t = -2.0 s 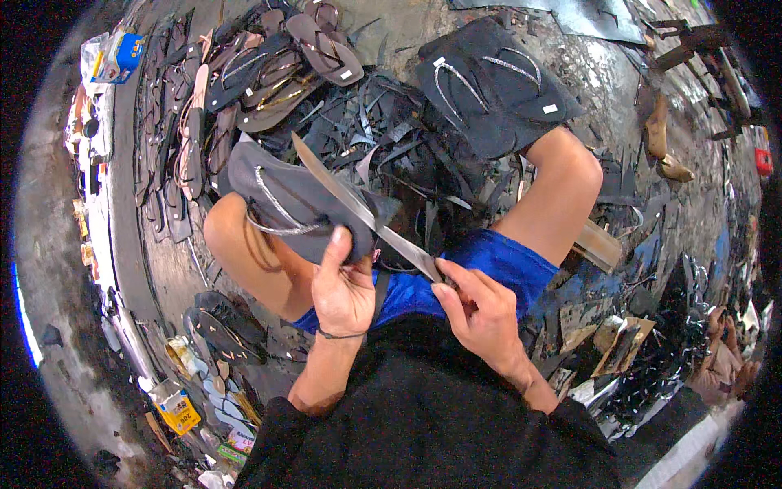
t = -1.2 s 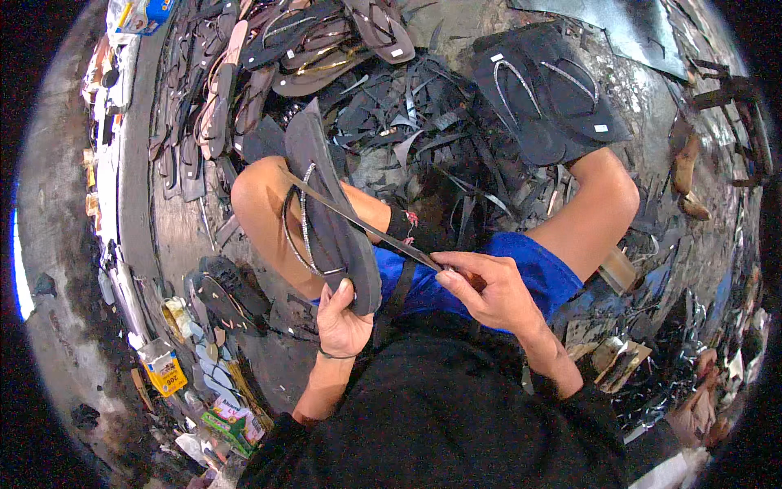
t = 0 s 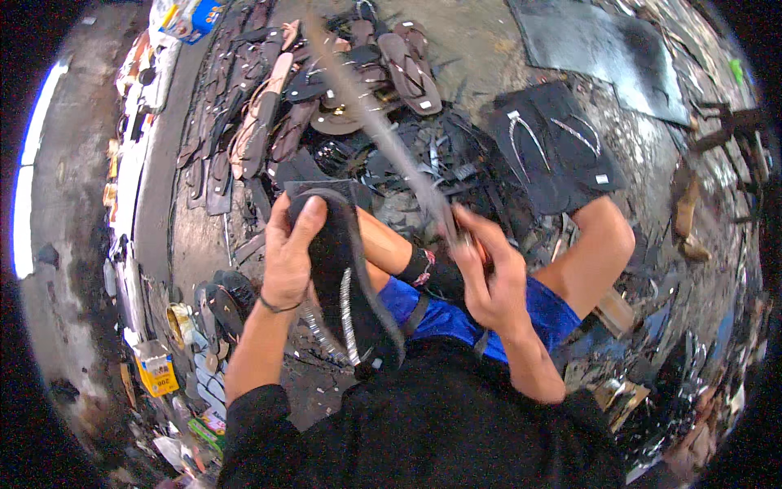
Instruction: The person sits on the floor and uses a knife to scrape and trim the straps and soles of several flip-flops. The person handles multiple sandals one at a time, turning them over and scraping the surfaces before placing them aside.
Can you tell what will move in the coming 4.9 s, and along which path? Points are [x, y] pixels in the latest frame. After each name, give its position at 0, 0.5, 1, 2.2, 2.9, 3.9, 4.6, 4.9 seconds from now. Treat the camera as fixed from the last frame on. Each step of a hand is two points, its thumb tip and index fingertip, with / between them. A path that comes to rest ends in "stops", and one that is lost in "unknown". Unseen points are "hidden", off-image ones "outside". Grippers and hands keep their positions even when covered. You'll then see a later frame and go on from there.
long knife with orange handle: [397, 153] [381, 277] [377, 260] [445, 270] [470, 272] [533, 205] [465, 123] [435, 94]
black flip-flop with sparkly straps: [345, 279] [346, 313] [370, 316] [388, 247] [364, 236] hidden hidden hidden
black flip-flop with sparkly straps: [532, 159] [532, 159] [532, 159] [532, 159] [532, 159] [508, 133] [501, 147] [397, 183]
black flip-flop with sparkly straps: [580, 143] [580, 143] [580, 143] [580, 143] [580, 143] [565, 145] [538, 155] [513, 180]
left hand: [314, 202]/[326, 191] [313, 246]/[327, 234] [384, 281]/[381, 256] [381, 240]/[408, 227] [371, 248]/[371, 225] [505, 142]/[508, 150] [491, 160]/[496, 168] [397, 218]/[407, 202]
right hand: [457, 242]/[457, 215] [435, 315]/[443, 287] [451, 287]/[449, 259] [488, 334]/[502, 309] [478, 285]/[472, 266] [518, 265]/[530, 260] [493, 143]/[505, 137] [442, 130]/[439, 126]

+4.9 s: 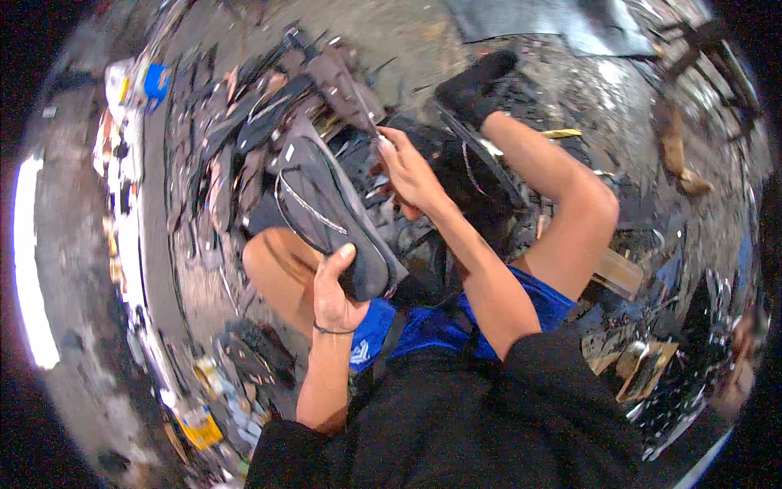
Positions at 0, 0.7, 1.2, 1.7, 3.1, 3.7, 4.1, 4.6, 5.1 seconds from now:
long knife with orange handle: [364, 108] [409, 281] [348, 277] [352, 264] [338, 296] [313, 257] [350, 195] [431, 253] [400, 286]
black flip-flop with sparkly straps: [332, 218] [317, 243] [314, 262] [312, 269] [320, 336] [275, 342] [314, 271] [346, 229] [355, 293]
left hand: [348, 247]/[357, 228] [330, 249]/[348, 231] [330, 289]/[342, 268] [325, 279]/[341, 273] [283, 283]/[280, 261] [300, 300]/[294, 248] [313, 283]/[341, 254] [336, 234]/[356, 208] [365, 298]/[385, 282]
right hand: [379, 143]/[380, 138] [461, 332]/[467, 311] [398, 307]/[400, 285] [396, 299]/[394, 269] [405, 329]/[400, 305] [341, 294]/[316, 216] [404, 285]/[394, 225] [476, 318]/[488, 294] [449, 321]/[447, 299]

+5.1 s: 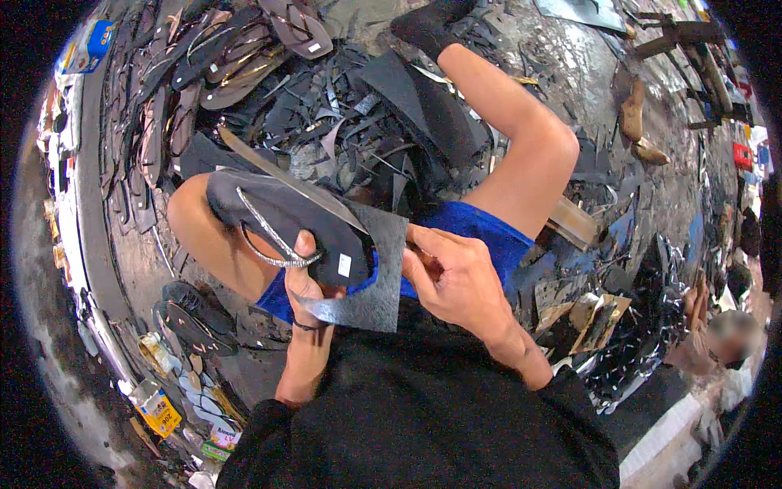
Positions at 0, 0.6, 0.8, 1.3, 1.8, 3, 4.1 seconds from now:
long knife with orange handle: [342, 214] [264, 151] [312, 214] [321, 287] [273, 128] [396, 97] [381, 80]
black flip-flop with sparkly straps: [291, 226] [311, 240] [290, 255] [312, 284] [279, 273] [214, 98] [155, 194]
left hand: [302, 234]/[324, 217] [248, 219]/[259, 188] [176, 186]/[208, 167] [208, 203]/[246, 204] [181, 215]/[217, 201] [195, 197]/[195, 173] [164, 222]/[188, 155]
right hand: [401, 253]/[398, 228] [302, 231]/[312, 190] [402, 265]/[396, 236] [396, 314]/[391, 284] [333, 191]/[333, 165] [437, 163]/[461, 117] [387, 130]/[414, 113]

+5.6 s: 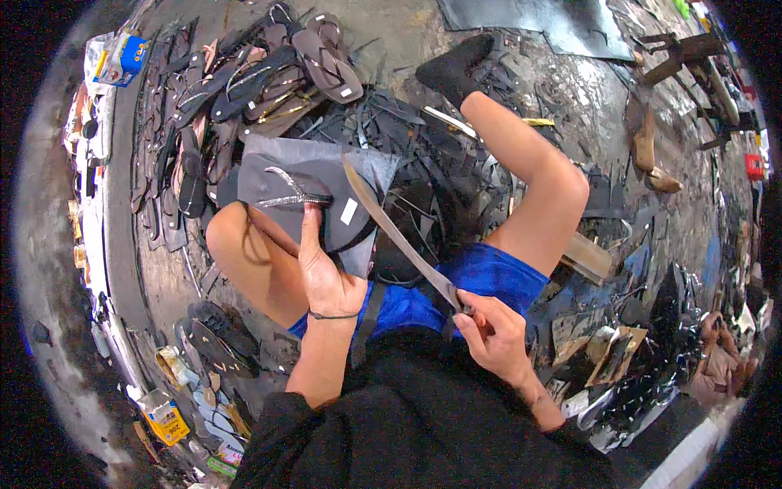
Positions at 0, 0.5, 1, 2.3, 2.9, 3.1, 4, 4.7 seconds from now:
long knife with orange handle: [409, 251] [344, 236] [332, 252] [336, 280] [315, 267] [293, 263] [353, 194] [375, 278]
black flip-flop with sparkly straps: [312, 202] [315, 241] [307, 249] [297, 312] [324, 330] [331, 329] [317, 236] [305, 249]
left hand: [306, 211]/[325, 191] [316, 269]/[340, 244] [303, 282]/[338, 261] [228, 249]/[248, 235] [305, 287]/[303, 259] [324, 293]/[313, 256] [321, 229]/[344, 215] [311, 257]/[329, 242]
right hand: [457, 317]/[463, 293] [401, 279]/[400, 255] [392, 289]/[391, 268] [406, 309]/[398, 283] [395, 285]/[386, 256] [353, 265]/[340, 241] [416, 252]/[412, 230] [427, 310]/[428, 289]

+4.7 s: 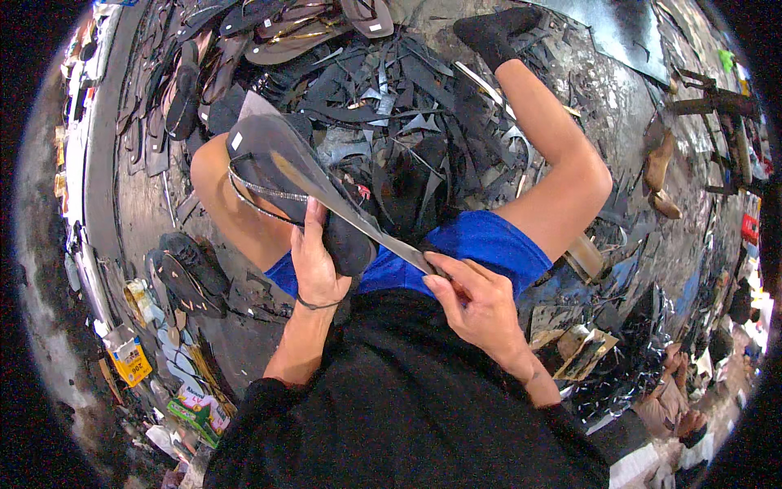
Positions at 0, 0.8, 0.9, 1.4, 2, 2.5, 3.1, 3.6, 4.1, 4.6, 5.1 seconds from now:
long knife with orange handle: [376, 235] [318, 178] [300, 165] [296, 150] [291, 129] [334, 240] [286, 204] outside [399, 189] [591, 94] hidden
black flip-flop with sparkly straps: [297, 189] [299, 206] [297, 207] [301, 214] [308, 220] [295, 271] [322, 289] [245, 52] [287, 149] outside [203, 16]
left hand: [305, 201]/[329, 186] [302, 214]/[328, 216] [300, 221]/[326, 220] [320, 238]/[338, 234] [258, 176]/[264, 155] [226, 195]/[243, 177] [299, 241]/[298, 208] [191, 153]/[200, 125] [322, 172]/[333, 151] [194, 60]/[223, 32] [188, 193]/[192, 191]
right hand: [430, 281]/[433, 256] [368, 225]/[372, 203] [348, 203]/[353, 182] [305, 102]/[314, 102] [341, 210]/[352, 172] [407, 280]/[409, 254] [380, 224]/[373, 188] [535, 116]/[518, 99] [445, 260]/[455, 237] [573, 164]/[567, 146] [697, 117]/[672, 57]

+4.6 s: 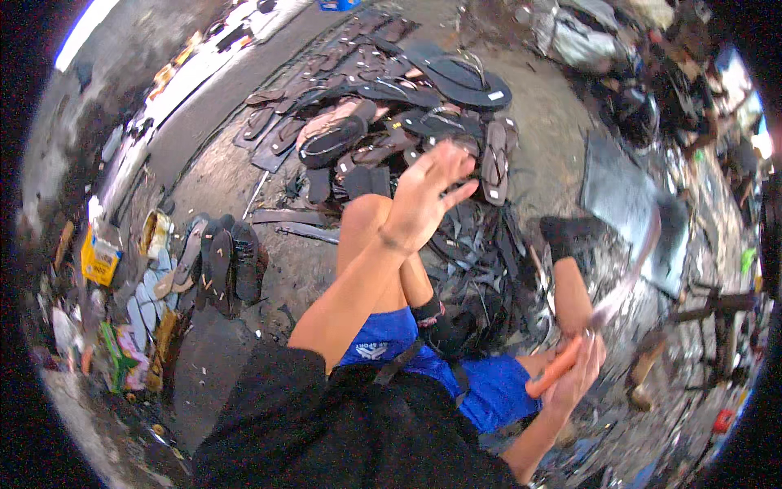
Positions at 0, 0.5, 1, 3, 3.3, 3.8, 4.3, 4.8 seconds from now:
long knife with orange handle: [615, 297] [694, 258] [577, 123] [734, 182] [541, 256] [469, 248] [421, 175] [596, 277]
black flip-flop with sparkly straps: [464, 81] [399, 93] [399, 93] hidden hidden hidden hidden hidden
long rubber sheet with brown flip-flops: [312, 116] [312, 116] [323, 119] [573, 159] [561, 232] [547, 226] [549, 228] [561, 229]
dark rubber offcut: hidden hidden hidden hidden hidden [452, 211] [339, 133] hidden
left hand: [439, 153]/[448, 144] [288, 205]/[288, 206] [286, 172]/[280, 185] [426, 130]/[433, 124] [451, 221]/[452, 222] [455, 222]/[450, 240] [345, 157]/[374, 164] [520, 234]/[524, 242]
right hand: [587, 338]/[586, 328] [664, 307]/[666, 277] [564, 180]/[566, 170] [717, 151]/[717, 164] [531, 294]/[524, 294] [459, 298]/[471, 296] [411, 208]/[418, 209] [562, 301]/[556, 299]

